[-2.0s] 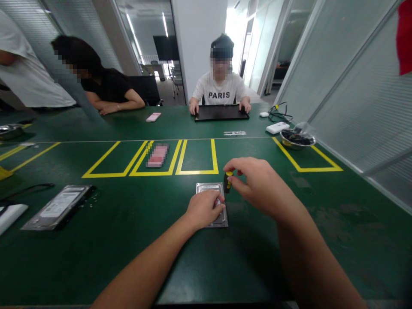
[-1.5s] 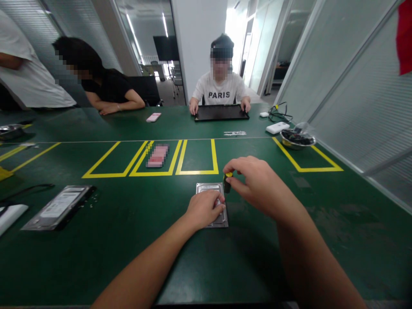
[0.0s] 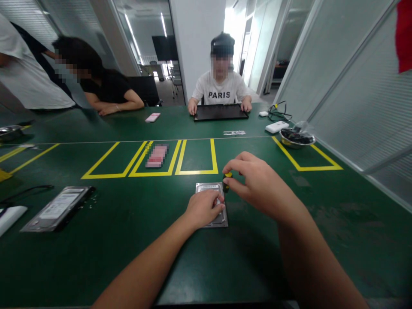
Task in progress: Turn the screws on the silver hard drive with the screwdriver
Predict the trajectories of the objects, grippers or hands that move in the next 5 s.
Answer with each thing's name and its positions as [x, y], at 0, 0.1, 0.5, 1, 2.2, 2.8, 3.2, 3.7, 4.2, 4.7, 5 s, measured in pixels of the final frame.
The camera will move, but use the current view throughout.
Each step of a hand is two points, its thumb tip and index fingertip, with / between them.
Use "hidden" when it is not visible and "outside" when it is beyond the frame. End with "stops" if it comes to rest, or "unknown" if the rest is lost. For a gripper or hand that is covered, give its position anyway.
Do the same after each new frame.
right hand: [229, 178]/[226, 176] [227, 178]/[227, 177] [230, 177]/[228, 176] [232, 176]/[226, 174] [226, 178]/[223, 177] [226, 178]/[226, 177] [230, 177]/[225, 177] [232, 177]/[226, 176] [234, 176]/[227, 178] [230, 181]/[225, 185] [230, 180]/[226, 183]

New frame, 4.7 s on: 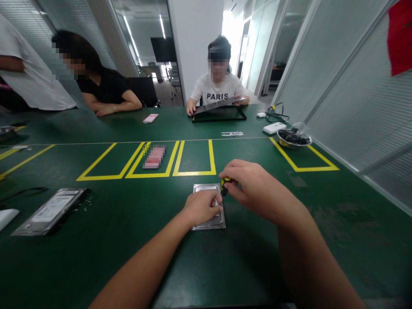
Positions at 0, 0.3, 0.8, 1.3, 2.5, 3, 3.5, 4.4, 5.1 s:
black and yellow screwdriver: [224, 188] [224, 189] [225, 187] [226, 185] [236, 180] [240, 173] [241, 177] [246, 193] [249, 201]
right hand: [227, 182]/[222, 186] [226, 182]/[223, 185] [229, 180]/[225, 183] [229, 179]/[227, 182] [240, 174]/[238, 173] [242, 173]/[242, 172] [244, 178]/[242, 175] [248, 206]/[242, 201] [234, 204]/[236, 198]

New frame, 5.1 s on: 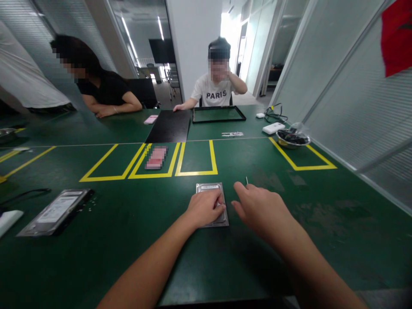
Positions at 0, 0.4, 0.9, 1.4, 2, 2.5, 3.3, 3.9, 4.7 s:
left hand: [223, 206]/[219, 203] [222, 204]/[219, 203] [212, 206]/[216, 210] [181, 212]/[187, 216] [105, 210]/[101, 205] [90, 215]/[87, 217] [95, 210]/[101, 201] [95, 206]/[95, 208] [187, 187]/[187, 191]
right hand: [237, 202]/[239, 196] [225, 194]/[222, 196] [223, 200]/[221, 201] [214, 231]/[205, 206] [210, 224]/[203, 202] stops

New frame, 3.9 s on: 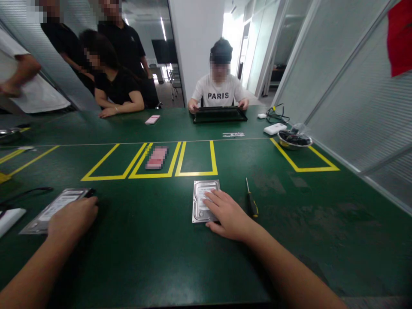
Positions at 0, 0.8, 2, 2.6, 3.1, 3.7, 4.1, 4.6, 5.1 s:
tiny silver screw: hidden [185, 189] [194, 196] [193, 197] [193, 199] [192, 213] [191, 219] [192, 222] [194, 223]
left hand: [95, 206]/[95, 207] [185, 188]/[186, 191] [196, 197]/[195, 195] [195, 198]/[194, 198] [195, 200]/[194, 200] [192, 212]/[193, 216] [189, 220]/[191, 222] [191, 222]/[193, 225] [191, 223]/[193, 224]

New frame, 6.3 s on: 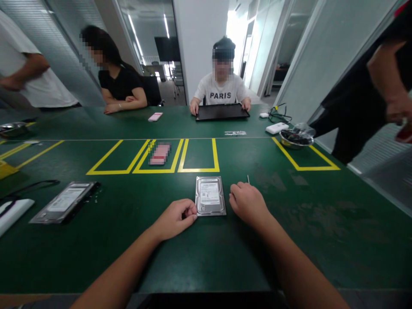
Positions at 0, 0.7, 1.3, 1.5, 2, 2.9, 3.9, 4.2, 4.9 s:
black and yellow screwdriver: [248, 182] [248, 180] [248, 182] [249, 182] [249, 183] [248, 182] [248, 182] [248, 182] [246, 190]
right hand: [233, 194]/[234, 196] [246, 194]/[247, 190] [249, 196]/[250, 192] stops

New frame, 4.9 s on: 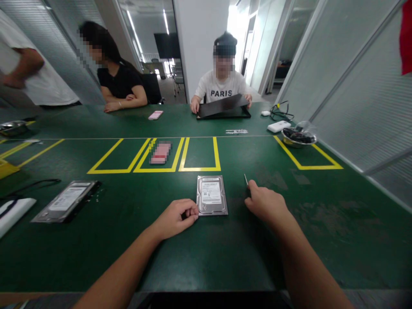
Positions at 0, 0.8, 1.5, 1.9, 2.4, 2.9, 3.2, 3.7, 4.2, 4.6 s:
black and yellow screwdriver: [248, 190] [240, 182] [210, 188] [205, 193] [201, 195] [203, 194] [203, 196] [198, 200] [194, 202] [191, 203]
right hand: [250, 197]/[250, 191] [241, 185]/[240, 181] [217, 188]/[209, 181] [207, 191]/[199, 187] [205, 192]/[197, 191] [206, 191]/[199, 191] [209, 194]/[199, 193] [198, 195]/[196, 200] [194, 195]/[188, 198] [195, 197]/[184, 198]

